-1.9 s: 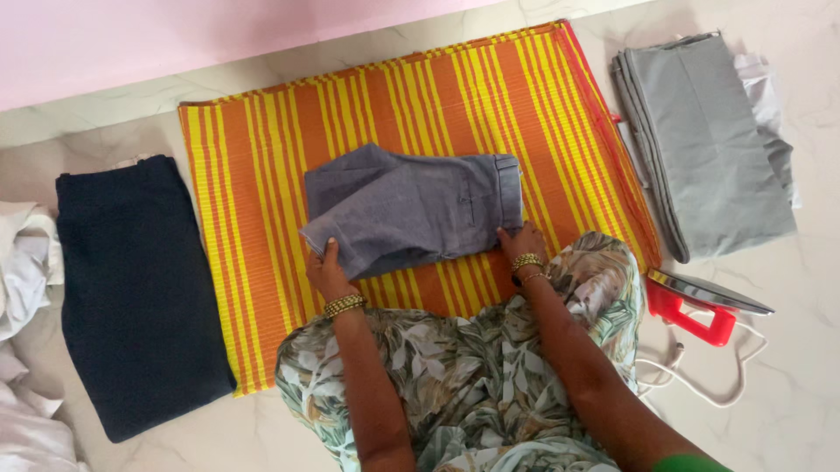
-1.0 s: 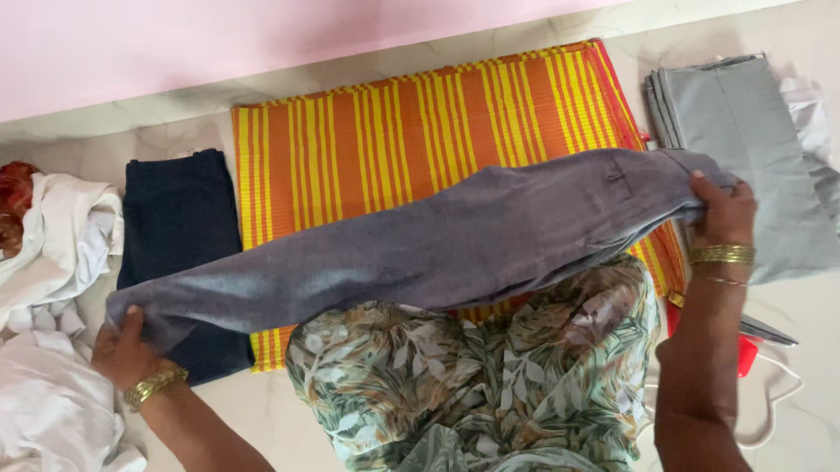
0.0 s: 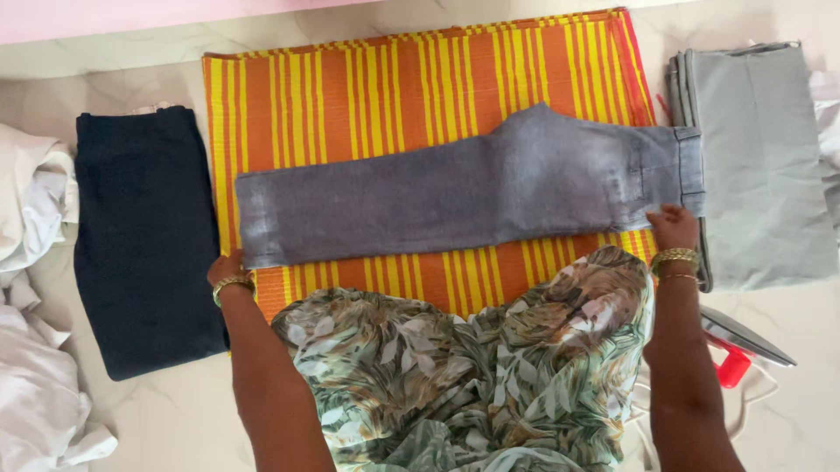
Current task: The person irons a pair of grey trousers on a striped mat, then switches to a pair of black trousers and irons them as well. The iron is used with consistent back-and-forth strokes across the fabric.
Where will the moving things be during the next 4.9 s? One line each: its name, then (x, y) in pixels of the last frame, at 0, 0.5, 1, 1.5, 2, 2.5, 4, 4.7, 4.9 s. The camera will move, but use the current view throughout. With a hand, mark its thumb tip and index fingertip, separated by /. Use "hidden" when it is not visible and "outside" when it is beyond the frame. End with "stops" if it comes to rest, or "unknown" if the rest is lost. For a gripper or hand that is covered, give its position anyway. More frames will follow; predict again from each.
red iron with white cord: (738, 346) (738, 346) (738, 346) (738, 346) (738, 346) (738, 346) (738, 346) (765, 256) (699, 185)
left hand: (252, 247)/(231, 243) (241, 228)/(226, 225) (353, 197)/(339, 176) (409, 199)/(385, 179) (319, 187)/(276, 179) (344, 184)/(311, 177) (381, 227)/(348, 218) (367, 256)/(359, 242) (371, 250)/(366, 236)
right hand: (647, 208)/(663, 201) (642, 219)/(649, 229) (552, 203)/(597, 185) (481, 202)/(493, 173) (573, 180)/(603, 167) (474, 156)/(514, 134) (740, 364)/(762, 371) (787, 258)/(799, 265) (729, 161)/(748, 170)

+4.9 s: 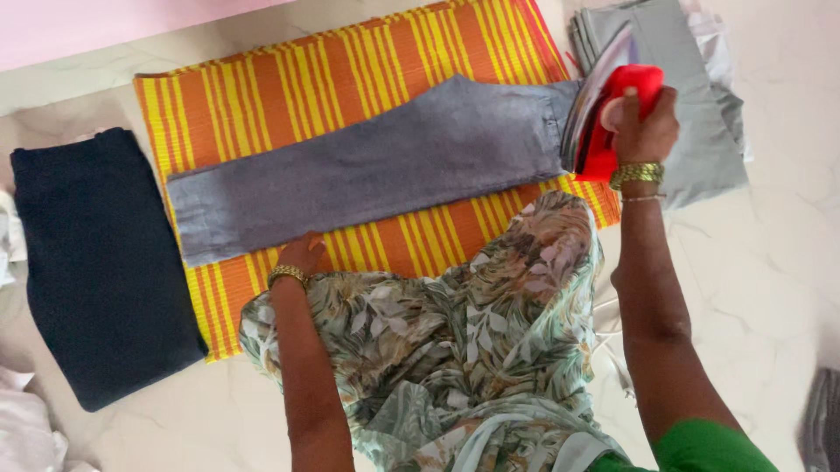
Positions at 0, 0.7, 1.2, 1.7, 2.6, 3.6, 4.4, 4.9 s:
red iron with white cord: (606, 115) (493, 138) (496, 129) (475, 129) (449, 146) (421, 145) (422, 136) (422, 136)
left hand: (324, 244)/(317, 231) (297, 233)/(277, 212) (294, 242)/(284, 225) (294, 242)/(285, 225) (294, 239)/(280, 230) (296, 234)/(287, 220) stops
right hand: (632, 89)/(650, 95) (499, 147)/(522, 126) (508, 134)/(523, 123) (492, 127)/(502, 119) (459, 140)/(472, 139) (431, 146)/(443, 139) (493, 208)/(499, 198) (542, 243)/(537, 234)

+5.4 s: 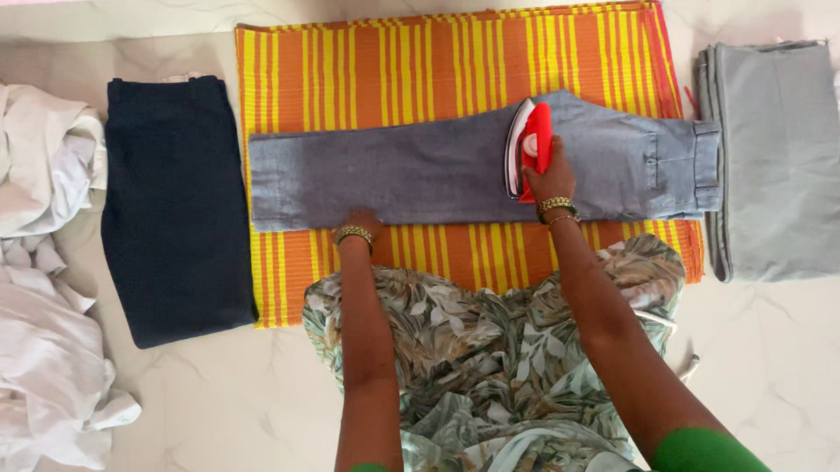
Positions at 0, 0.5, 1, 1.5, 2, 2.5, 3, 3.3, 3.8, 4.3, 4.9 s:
red iron with white cord: (529, 151) (508, 151) (476, 155) (450, 164) (426, 173) (414, 177) (397, 179) (383, 167) (369, 161) (362, 163) (336, 161)
left hand: (383, 218)/(371, 206) (372, 213)/(356, 207) (376, 207)/(366, 201) (379, 208)/(365, 207) (395, 212)/(389, 195) (397, 215)/(387, 201) (384, 209)/(366, 200) (385, 207)/(369, 200) (361, 182)/(353, 187) (378, 166)/(339, 138) (345, 161)/(312, 135)
right hand: (521, 170)/(555, 132) (511, 175)/(535, 131) (479, 177)/(497, 134) (452, 190)/(469, 145) (429, 201)/(440, 155) (417, 207)/(427, 160) (403, 209)/(410, 160) (388, 194)/(394, 146) (368, 194)/(375, 147) (483, 183)/(496, 151) (491, 193)/(501, 160)

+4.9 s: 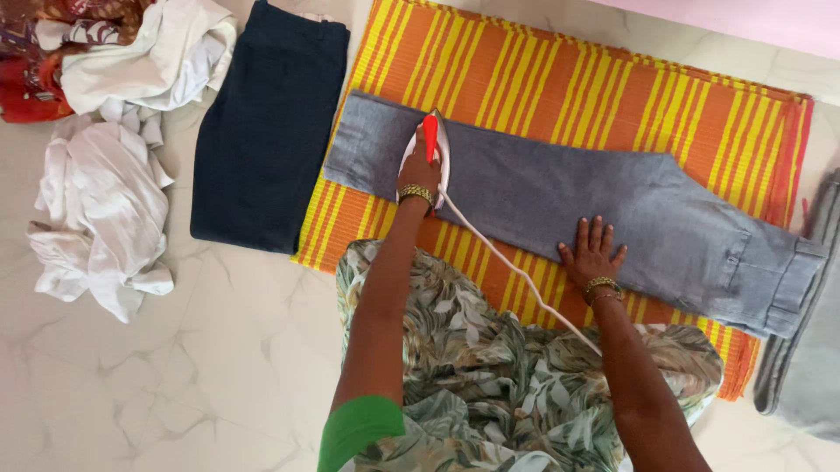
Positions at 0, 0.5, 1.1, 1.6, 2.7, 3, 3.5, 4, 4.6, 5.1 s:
red iron with white cord: (427, 156) (411, 149) (383, 144) (378, 146) (404, 150) (407, 149) (424, 152) (434, 160) (451, 170) (472, 181)
left hand: (435, 159)/(416, 124) (414, 144)/(397, 114) (384, 147)/(362, 111) (377, 148)/(356, 108) (408, 149)/(387, 115) (410, 146)/(389, 113) (429, 147)/(410, 115) (441, 157)/(423, 126) (460, 169)/(443, 137) (484, 183)/(468, 148)

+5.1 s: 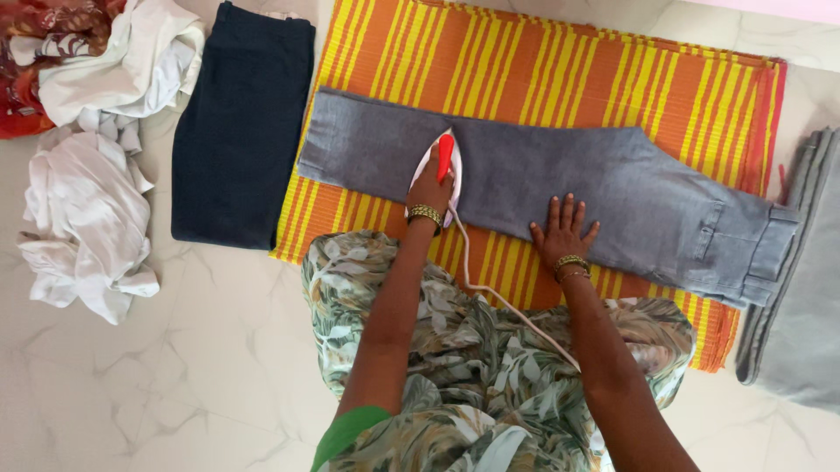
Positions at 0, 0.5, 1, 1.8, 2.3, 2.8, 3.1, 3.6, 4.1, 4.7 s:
red iron with white cord: (441, 172) (457, 175) (464, 171) (473, 175) (482, 183) (495, 191) (498, 183) (537, 205) (526, 203) (552, 199)
left hand: (452, 173)/(433, 139) (469, 179)/(452, 145) (378, 162)/(361, 160) (344, 196)/(329, 174) (297, 182)/(314, 180) (295, 185)/(315, 176) (301, 176)/(303, 178) (419, 163)/(403, 138) (450, 190)/(399, 142) (449, 197)/(396, 145)
right hand: (533, 223)/(555, 197) (533, 225)/(555, 199) (530, 220)/(558, 193) (461, 201)/(482, 143) (476, 204)/(493, 148) (492, 212)/(508, 157) (500, 197)/(513, 140) (539, 222)/(557, 171) (509, 243)/(539, 183) (533, 235)/(570, 171)

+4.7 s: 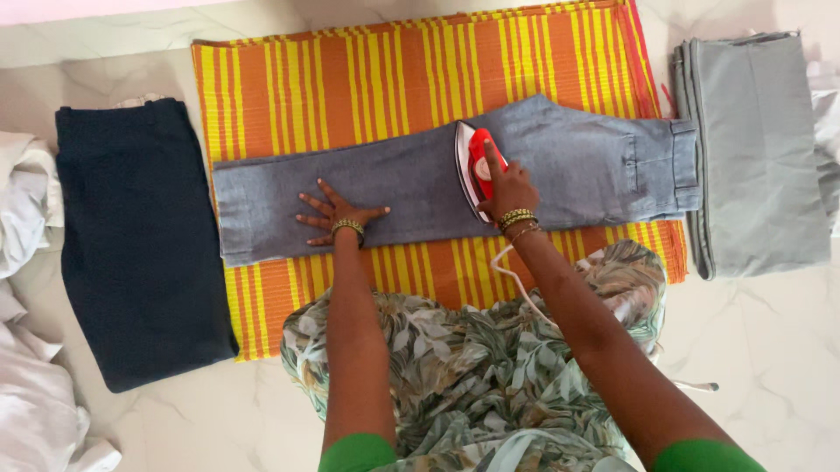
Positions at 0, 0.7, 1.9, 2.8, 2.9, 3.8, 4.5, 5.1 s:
red iron with white cord: (480, 170) (511, 166) (572, 175) (588, 166) (578, 164) (485, 185) (442, 183) (403, 196)
left hand: (390, 209)/(316, 182) (391, 211)/(316, 182) (392, 212)/(318, 182) (384, 215)/(321, 185) (371, 234)/(331, 199) (357, 239)/(342, 218) stops
right hand: (481, 211)/(488, 141) (507, 202)/(524, 132) (561, 211)/(602, 139) (607, 168)/(634, 136) (593, 169)/(618, 139) (495, 197)/(510, 154) (450, 195)/(462, 150) (409, 209)/(415, 163)

